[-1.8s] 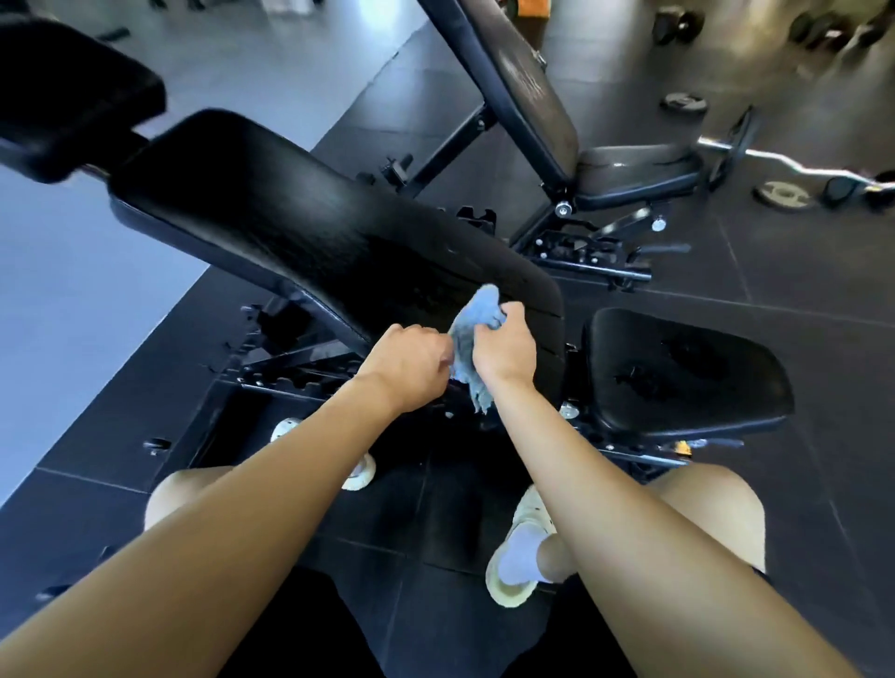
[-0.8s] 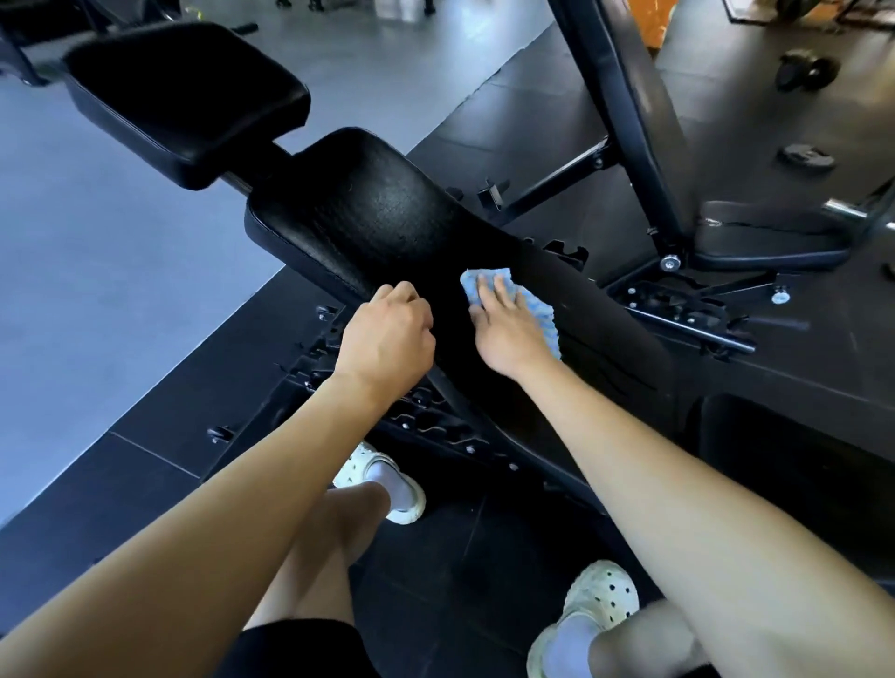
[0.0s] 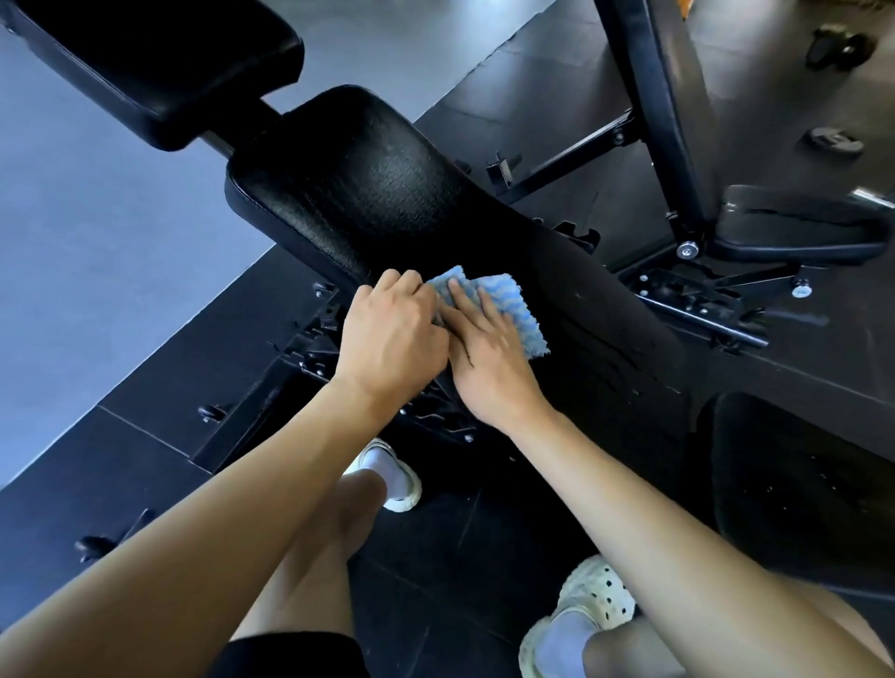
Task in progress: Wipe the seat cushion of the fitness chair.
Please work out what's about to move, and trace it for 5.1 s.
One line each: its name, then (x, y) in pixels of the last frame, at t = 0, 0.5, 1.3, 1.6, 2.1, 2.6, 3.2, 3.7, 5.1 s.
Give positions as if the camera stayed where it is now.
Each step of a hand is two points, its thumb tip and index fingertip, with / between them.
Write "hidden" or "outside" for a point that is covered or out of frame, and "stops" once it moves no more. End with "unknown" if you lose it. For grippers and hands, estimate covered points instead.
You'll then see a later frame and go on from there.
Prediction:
light blue cleaning cloth: (498, 301) (522, 288) (568, 242) (583, 279) (568, 282) (581, 278) (575, 355) (554, 364) (511, 299)
left hand: (422, 323)/(419, 324) (467, 298)/(456, 296) (490, 282)/(486, 279) (499, 287)/(496, 286) (503, 295)/(499, 287) (489, 321)/(487, 319) (482, 417)/(478, 389) (436, 408)/(443, 380) (451, 323)/(448, 319)
right hand: (452, 326)/(439, 289) (468, 319)/(465, 272) (539, 246)/(533, 220) (559, 297)/(549, 265) (534, 303)/(525, 265) (551, 296)/(540, 259) (541, 375)/(532, 336) (533, 386)/(515, 347) (478, 338)/(453, 311)

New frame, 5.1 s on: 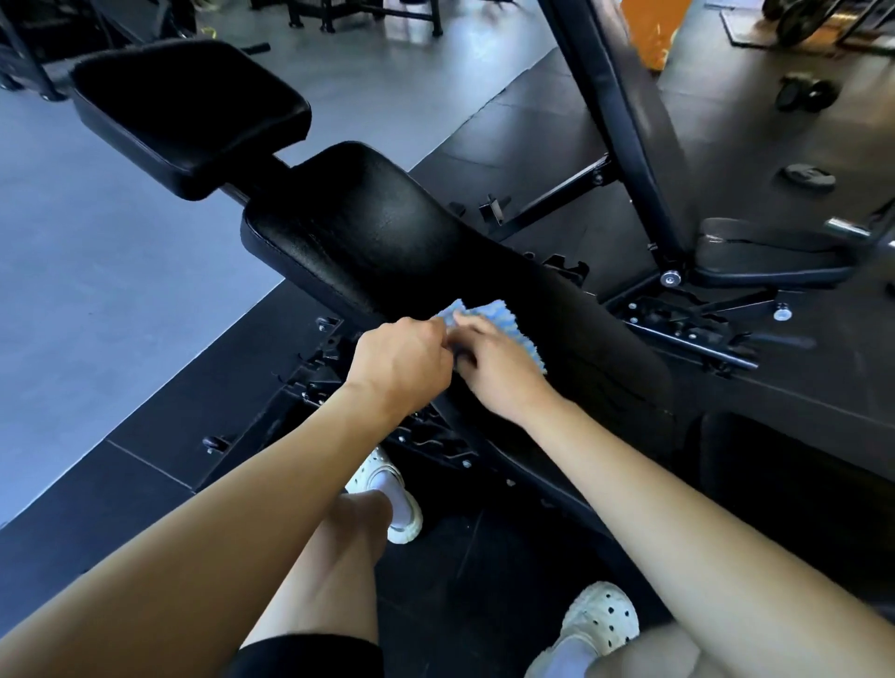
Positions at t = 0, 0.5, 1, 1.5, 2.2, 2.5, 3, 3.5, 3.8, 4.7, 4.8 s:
light blue cleaning cloth: (494, 322) (583, 392) (586, 384) (584, 360) (596, 321) (604, 304) (592, 301) (588, 285) (549, 266) (610, 352) (615, 337)
left hand: (439, 343)/(437, 340) (508, 389)/(501, 391) (518, 394)/(510, 392) (531, 388)/(524, 385) (550, 328)/(546, 322) (551, 319)/(544, 318) (552, 318)/(546, 314) (555, 317)/(547, 318) (553, 320)/(547, 318) (584, 347)/(572, 343) (586, 352)/(578, 345)
right hand: (464, 357)/(442, 334) (553, 409)/(551, 377) (550, 399)/(543, 363) (564, 388)/(550, 346) (574, 343)/(561, 299) (582, 317)/(575, 283) (577, 326)/(566, 294) (594, 294)/(588, 305) (564, 272)/(551, 277) (596, 372)/(588, 344) (611, 362)/(605, 335)

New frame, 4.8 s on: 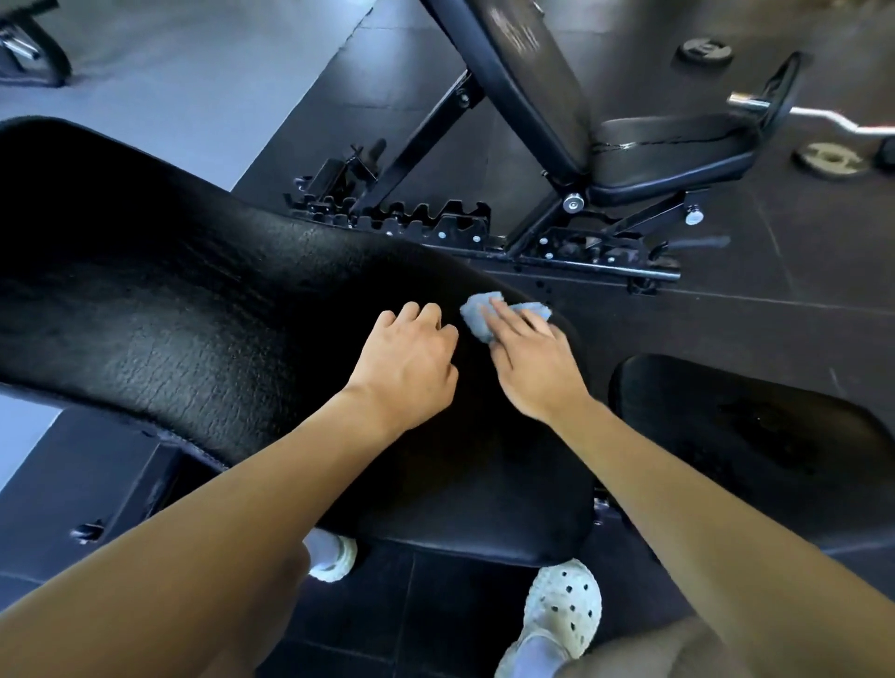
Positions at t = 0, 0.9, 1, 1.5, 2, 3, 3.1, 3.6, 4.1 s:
light blue cleaning cloth: (498, 312) (525, 309) (519, 333) (536, 297) (549, 301) (459, 451) (476, 449) (410, 505) (400, 493)
left hand: (453, 351)/(446, 341) (450, 352)/(447, 332) (453, 353)/(453, 332) (480, 348)/(488, 330) (481, 354)/(487, 335) (381, 472)/(391, 447) (372, 495)/(382, 465) (323, 535)/(332, 506) (311, 553)/(324, 524)
right hand: (498, 345)/(487, 311) (501, 333)/(505, 300) (496, 359)/(493, 321) (529, 308)/(528, 289) (538, 328)/(541, 322) (437, 484)/(435, 430) (485, 496)/(484, 466) (369, 539)/(368, 468) (352, 544)/(367, 475)

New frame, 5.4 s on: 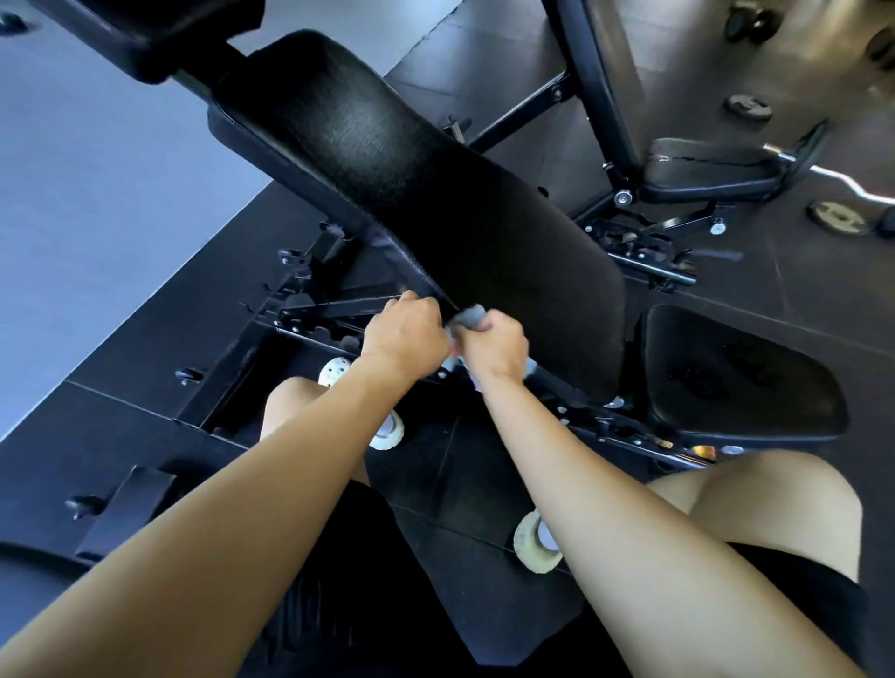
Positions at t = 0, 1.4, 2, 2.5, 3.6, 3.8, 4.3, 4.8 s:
light blue cleaning cloth: (467, 333) (562, 394) (610, 341) (624, 341) (617, 253) (587, 230) (625, 325) (595, 235)
left hand: (430, 323)/(430, 321) (552, 336)/(550, 341) (587, 338)/(582, 332) (593, 319)/(585, 314) (591, 275)/(590, 271) (591, 266)/(591, 263) stops
right hand: (459, 330)/(466, 334) (582, 374)/(584, 379) (624, 351)/(625, 345) (603, 350)/(605, 315) (613, 278)/(618, 258) (601, 237)/(586, 243) (621, 268)/(606, 280) (602, 242)/(592, 233)

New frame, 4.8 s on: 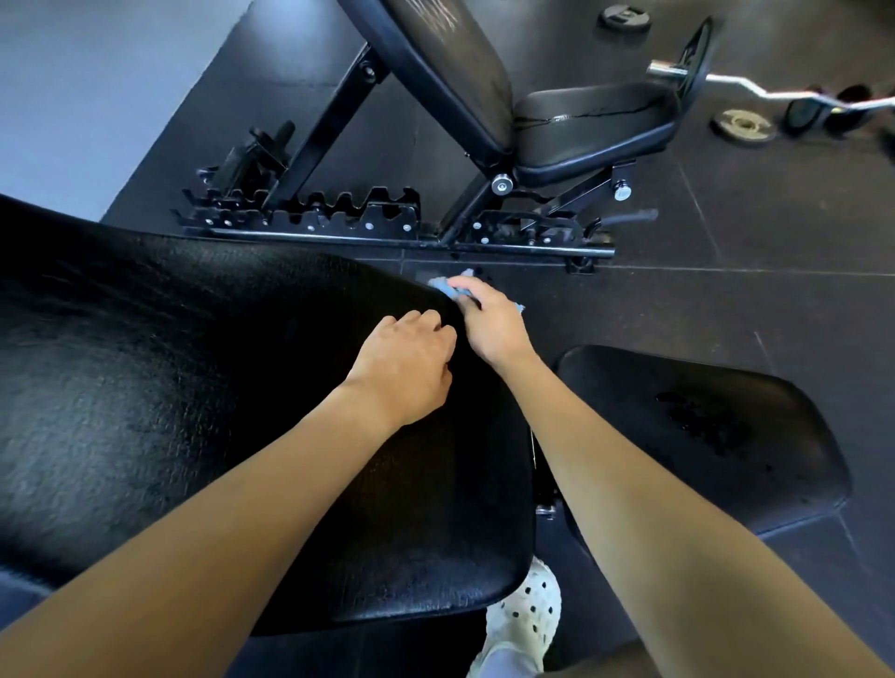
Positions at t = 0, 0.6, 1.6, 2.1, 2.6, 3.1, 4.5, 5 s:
light blue cleaning cloth: (452, 288) (505, 393) (519, 396) (522, 575) (548, 582) (620, 592) (602, 398) (587, 404)
left hand: (452, 357)/(448, 344) (445, 392)/(447, 368) (443, 475)/(451, 456) (460, 534)/(465, 507) (490, 562)/(488, 540) (620, 554)/(579, 586) (555, 417)/(555, 404) (554, 431)/(542, 416)
right hand: (462, 297)/(447, 284) (516, 407)/(515, 387) (520, 437)/(533, 387) (535, 496)/(561, 464) (568, 533)/(559, 517) (630, 590)/(644, 503) (561, 454)/(562, 405) (573, 480)/(552, 442)

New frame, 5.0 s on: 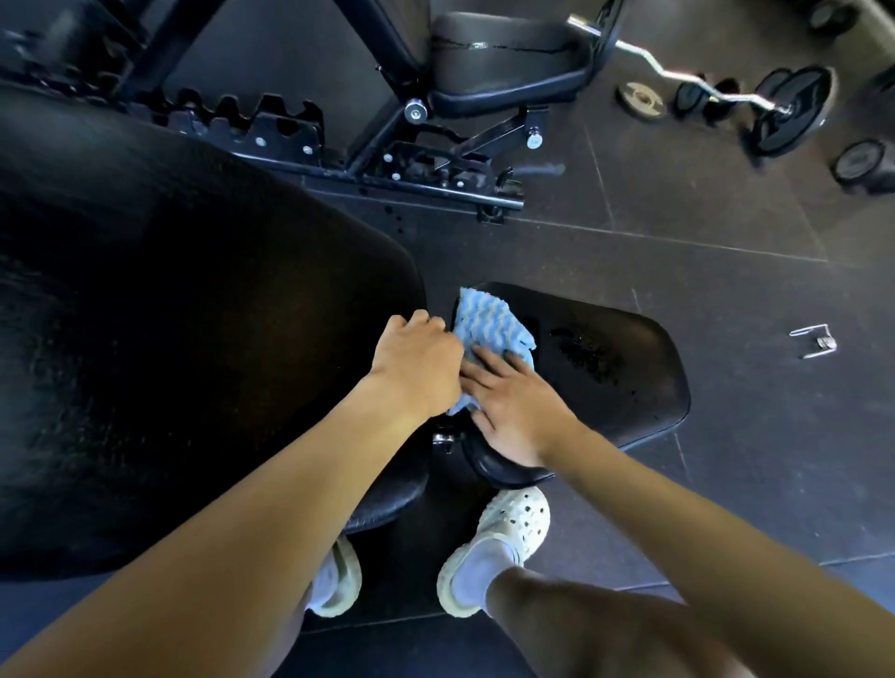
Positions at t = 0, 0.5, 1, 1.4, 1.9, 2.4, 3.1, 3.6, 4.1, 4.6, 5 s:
light blue cleaning cloth: (488, 335) (465, 320) (469, 318) (475, 309) (479, 317) (479, 327) (491, 365) (478, 340) (468, 278) (491, 314) (496, 303)
left hand: (455, 358)/(445, 346) (446, 367)/(439, 348) (448, 362)/(441, 349) (448, 354)/(441, 347) (453, 355)/(443, 348) (452, 365)/(443, 353) (460, 407)/(451, 403) (454, 378)/(452, 381) (448, 351)/(449, 351) stops
right hand: (471, 407)/(453, 373) (448, 406)/(440, 393) (447, 398)/(439, 379) (439, 375)/(431, 341) (441, 384)/(435, 347) (452, 379)/(443, 341) (464, 434)/(455, 385) (455, 398)/(445, 356) (478, 291)/(484, 287) (472, 371)/(459, 331) (459, 358)/(460, 315)

